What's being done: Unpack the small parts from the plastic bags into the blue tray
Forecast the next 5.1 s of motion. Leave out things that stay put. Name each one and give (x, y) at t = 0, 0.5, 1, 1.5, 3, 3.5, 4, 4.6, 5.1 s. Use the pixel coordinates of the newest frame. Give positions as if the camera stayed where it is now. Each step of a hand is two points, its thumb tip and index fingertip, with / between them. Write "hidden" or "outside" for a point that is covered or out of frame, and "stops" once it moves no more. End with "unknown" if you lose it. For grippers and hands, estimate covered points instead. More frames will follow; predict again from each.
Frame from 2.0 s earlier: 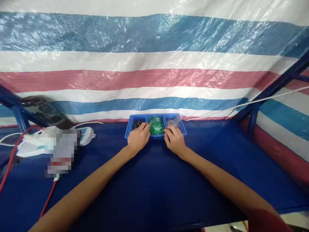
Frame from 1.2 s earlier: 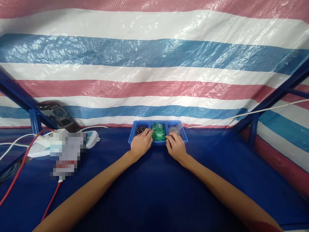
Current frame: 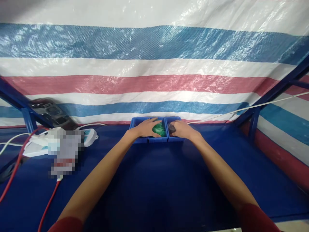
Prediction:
bunch of green plastic bags: (158, 130) (159, 129) (159, 122) (147, 156) (148, 165) (148, 165) (150, 172) (146, 169) (146, 169)
bunch of clear bags of brown parts: (172, 129) (171, 129) (175, 126) (164, 161) (166, 160) stops
left hand: (160, 137)/(162, 121) (161, 135)/(163, 125) (161, 127)/(165, 115) (150, 158)/(148, 142) (160, 131)/(160, 126) (154, 134)/(158, 133) (157, 169)/(164, 157) (160, 126)/(162, 124) (158, 130)/(157, 127)
right hand: (171, 135)/(171, 129) (173, 131)/(170, 128) (177, 122)/(172, 119) (162, 154)/(158, 149) (176, 126)/(172, 127) (168, 155)/(157, 143) (173, 132)/(171, 125) (174, 133)/(171, 130) (169, 130)/(171, 129)

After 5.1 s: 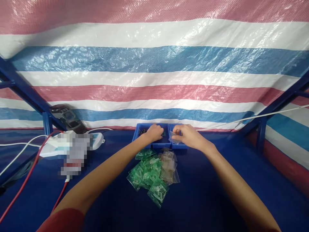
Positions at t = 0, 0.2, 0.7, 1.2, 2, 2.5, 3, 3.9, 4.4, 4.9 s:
blue plastic tray: (142, 134) (142, 134) (142, 134) (142, 134) (142, 134) (142, 134) (142, 134) (162, 135) (161, 144) (149, 155)
bunch of green plastic bags: (148, 177) (148, 177) (151, 176) (154, 175) (156, 171) (155, 171) (152, 171) (149, 176) stops
bunch of small dark metal parts: (142, 132) (142, 132) (142, 132) (142, 132) (142, 132) (142, 132) (142, 132) (161, 141) (160, 149) (160, 155)
left hand: (161, 137)/(160, 134) (162, 132)/(161, 132) (147, 172)/(154, 164) (154, 192)/(159, 162) (151, 170)/(161, 161) (154, 183)/(160, 159) (144, 153)/(148, 145) (150, 151)/(156, 149) (168, 162)/(156, 141) unknown
right hand: (172, 137)/(175, 137) (165, 156)/(164, 151) (171, 173)/(167, 158) (162, 182)/(163, 154) (164, 180)/(162, 156) (164, 185)/(162, 155) (161, 180)/(159, 156) (171, 135)/(170, 131) (166, 153)/(171, 137) (163, 168)/(160, 151)

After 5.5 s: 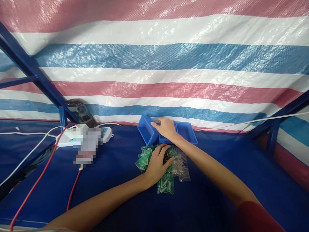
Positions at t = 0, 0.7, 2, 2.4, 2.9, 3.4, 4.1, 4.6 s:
blue plastic tray: (149, 130) (143, 123) (150, 129) stops
bunch of green plastic bags: (155, 169) (155, 169) (155, 169) (155, 169) (163, 168) (163, 168) (164, 165) (162, 162)
bunch of clear bags of brown parts: (180, 165) (180, 165) (180, 165) (180, 165) (182, 173) (182, 168) (179, 157) (183, 171)
bunch of small dark metal parts: (167, 157) (160, 157) (160, 157) (160, 157) (161, 157) (161, 155) (159, 151) hidden
left hand: (171, 158)/(171, 147) (146, 135)/(150, 132) (160, 141)/(161, 138) (161, 141)/(162, 137) (158, 169)/(166, 159) (155, 188)/(161, 158) (157, 165)/(164, 158) (159, 155)/(161, 148)
right hand: (152, 122)/(157, 124) (176, 137)/(175, 135) (177, 141)/(173, 137) (178, 141)/(173, 138) (170, 166)/(164, 157) (179, 190)/(176, 157) (175, 170)/(169, 159) (168, 155)/(170, 156)

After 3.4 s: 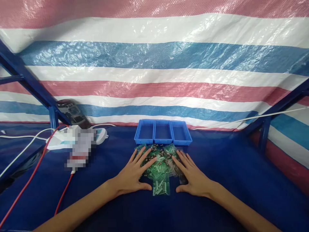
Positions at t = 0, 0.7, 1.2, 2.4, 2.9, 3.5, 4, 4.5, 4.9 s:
bunch of green plastic bags: (157, 169) (159, 165) (156, 163) (159, 159) (159, 159) (156, 161) stops
bunch of clear bags of brown parts: (178, 168) (175, 157) (178, 171) (173, 163) (173, 164) (170, 160) (166, 167) stops
bunch of small dark metal parts: (157, 155) (156, 151) hidden hidden (148, 163) (149, 163) hidden hidden hidden
left hand: (151, 189)/(157, 159) (154, 166)/(160, 158) (155, 156)/(157, 148) (148, 171)/(155, 160) (144, 184)/(153, 162) (138, 175)/(146, 166) (150, 168)/(156, 156) unknown
right hand: (175, 190)/(172, 156) (171, 170)/(165, 159) (164, 156)/(166, 157) (171, 171)/(170, 158) (178, 164)/(171, 161) (171, 146)/(165, 149) (175, 153)/(170, 149) (173, 167)/(176, 150) (170, 165)/(171, 150)

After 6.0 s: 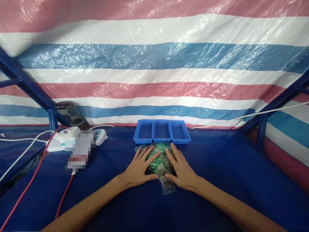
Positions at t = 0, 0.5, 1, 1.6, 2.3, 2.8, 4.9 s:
bunch of clear bags of brown parts: (166, 173) (166, 173) (166, 172) (168, 170) (167, 174) (175, 170) (175, 170)
small clear zip bag: hidden hidden hidden hidden hidden (178, 164) (161, 135)
left hand: (157, 177)/(160, 152) (157, 177)/(159, 152) (156, 174)/(159, 152) (156, 175)/(159, 152) (157, 175)/(160, 151) (157, 175)/(159, 150) (160, 137)/(159, 138)
right hand: (164, 174)/(166, 149) (164, 175)/(166, 150) (164, 174)/(166, 150) (170, 163)/(170, 146) (165, 174)/(163, 158) (169, 164)/(171, 165) (201, 134)/(184, 130)

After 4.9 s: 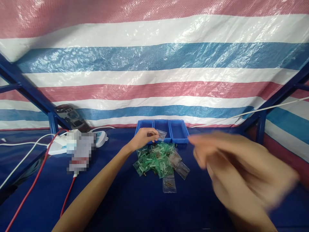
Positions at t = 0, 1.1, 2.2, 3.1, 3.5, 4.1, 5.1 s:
right hand: (199, 132)/(182, 129) (162, 136)/(164, 137) (163, 137)/(164, 140) (162, 140)/(164, 144) (162, 139)/(164, 144) (162, 138)/(164, 141) (164, 137)/(165, 142)

